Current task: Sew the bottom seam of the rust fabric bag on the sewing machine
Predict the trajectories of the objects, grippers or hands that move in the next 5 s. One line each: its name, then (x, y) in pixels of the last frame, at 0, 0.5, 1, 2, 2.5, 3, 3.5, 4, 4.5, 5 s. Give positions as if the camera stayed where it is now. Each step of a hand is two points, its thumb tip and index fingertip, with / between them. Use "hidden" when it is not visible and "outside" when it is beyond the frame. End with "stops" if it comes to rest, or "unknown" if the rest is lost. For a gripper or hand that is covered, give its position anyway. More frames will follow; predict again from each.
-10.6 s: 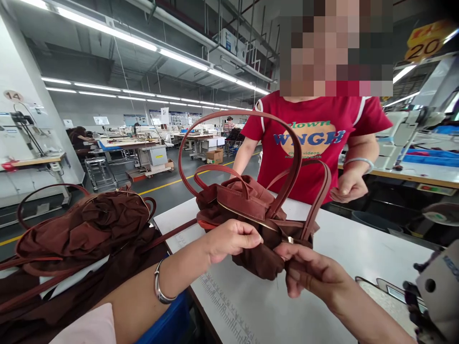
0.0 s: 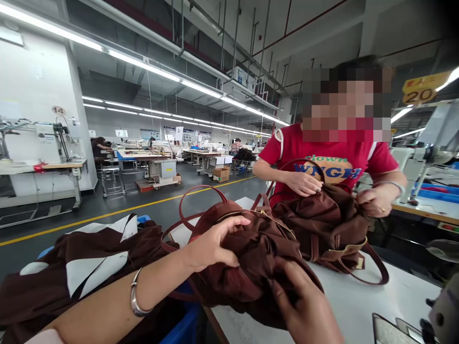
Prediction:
rust fabric bag with straps and brown lining: (247, 263) (249, 261) (252, 261) (251, 260) (249, 254) (249, 246) (244, 246) (244, 244) (245, 242) (242, 240)
left hand: (242, 268)/(250, 225) (258, 258)/(259, 228) (259, 236)/(264, 230) (260, 260)/(256, 244) (253, 262)/(245, 254) (251, 263)/(246, 264) (250, 262)/(242, 262) (233, 247)/(233, 250) (239, 254)/(234, 256) (235, 228)/(232, 232)
right hand: (277, 275)/(271, 263) (276, 278)/(274, 268) (288, 261)/(291, 275) (269, 284)/(259, 279) (261, 277)/(242, 264) (260, 272)/(240, 259) (256, 267)/(237, 258) (255, 272)/(235, 253) (256, 270)/(238, 255) (254, 244)/(251, 240)

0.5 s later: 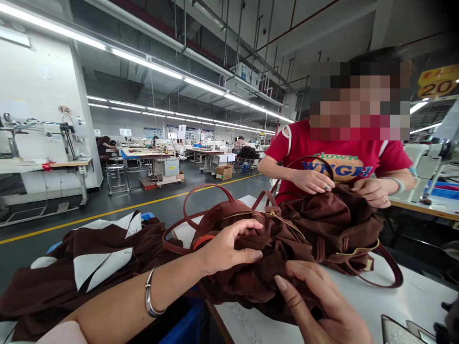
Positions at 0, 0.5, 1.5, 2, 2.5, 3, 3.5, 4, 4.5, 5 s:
rust fabric bag with straps and brown lining: (255, 260) (258, 261) (256, 259) (254, 252) (254, 245) (249, 244) (249, 243) (250, 241) (247, 238) (243, 236)
left hand: (264, 257)/(264, 227) (264, 235)/(270, 229) (266, 259)/(262, 243) (259, 262)/(250, 253) (257, 262)/(251, 263) (255, 261)/(247, 261) (238, 246)/(237, 249) (244, 253)/(239, 255) (239, 226)/(236, 230) (249, 210)/(246, 215)
right hand: (283, 278)/(280, 268) (296, 261)/(298, 276) (275, 284)/(265, 279) (267, 276)/(247, 263) (265, 271)/(244, 258) (261, 266)/(242, 257) (260, 271)/(239, 252) (261, 270)/(242, 254) (259, 243)/(255, 239) (264, 229)/(269, 229)

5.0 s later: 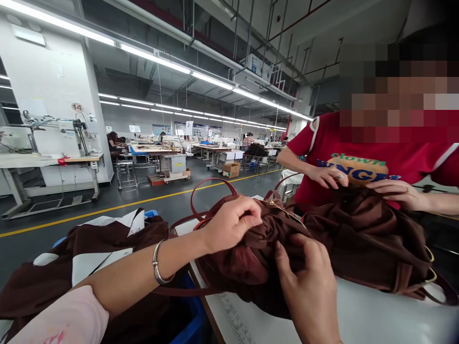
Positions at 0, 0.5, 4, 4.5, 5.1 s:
rust fabric bag with straps and brown lining: (255, 250) (262, 249) (260, 252) (263, 258) (270, 262)
left hand: (264, 220)/(259, 225) (268, 225)/(263, 227) (266, 225)/(265, 230) (284, 265)/(275, 257) (273, 248)/(287, 240)
right hand: (281, 242)/(286, 242) (272, 241)/(280, 255) unknown

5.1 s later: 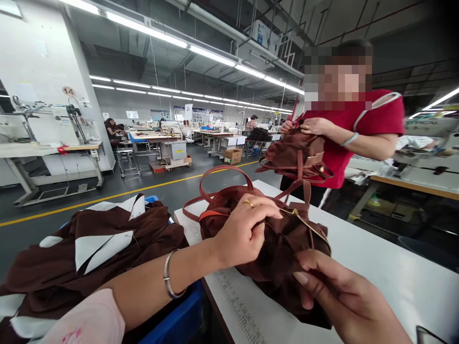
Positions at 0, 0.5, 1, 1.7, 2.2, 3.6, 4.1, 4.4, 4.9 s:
rust fabric bag with straps and brown lining: (265, 244) (264, 245) (262, 235) (254, 224) (242, 223) (270, 235) stops
left hand: (269, 230)/(284, 222) (283, 264)/(284, 246) (267, 235)/(266, 234) (257, 249)/(255, 252) (249, 247)/(245, 247) (293, 308)/(309, 313) (303, 303)/(298, 300) (301, 304)/(297, 302) (308, 294)/(308, 287)
right hand: (295, 269)/(298, 288) (307, 270)/(300, 265) (271, 251)/(268, 273) (267, 243)/(270, 247) (251, 233)/(253, 248) (313, 299)/(311, 306) (319, 293)/(312, 299) (314, 298)/(311, 304) (302, 285)/(290, 279)

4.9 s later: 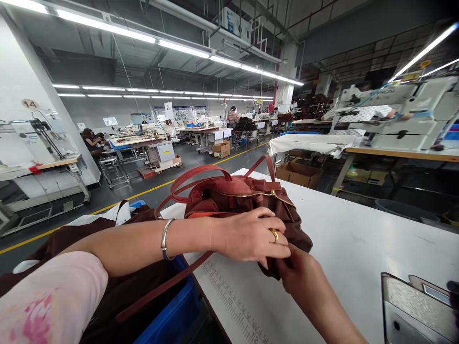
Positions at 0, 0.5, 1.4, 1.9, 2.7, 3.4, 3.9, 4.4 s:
rust fabric bag with straps and brown lining: (247, 218) (250, 221) (266, 228) (286, 244) (290, 249) (292, 249) (296, 252) (307, 257)
left hand: (278, 262)/(280, 256) (266, 257)/(273, 253) (295, 275)/(306, 279) (323, 313)/(312, 309) (322, 325)/(315, 320) (297, 301)/(328, 300) (322, 283)/(325, 284) (329, 307)/(329, 304)
right hand: (279, 256)/(269, 253) (285, 260)/(281, 264) (304, 282)/(299, 284) (340, 322)/(332, 327) (329, 321)/(324, 326) (338, 323)/(334, 331) (359, 335)/outside unknown

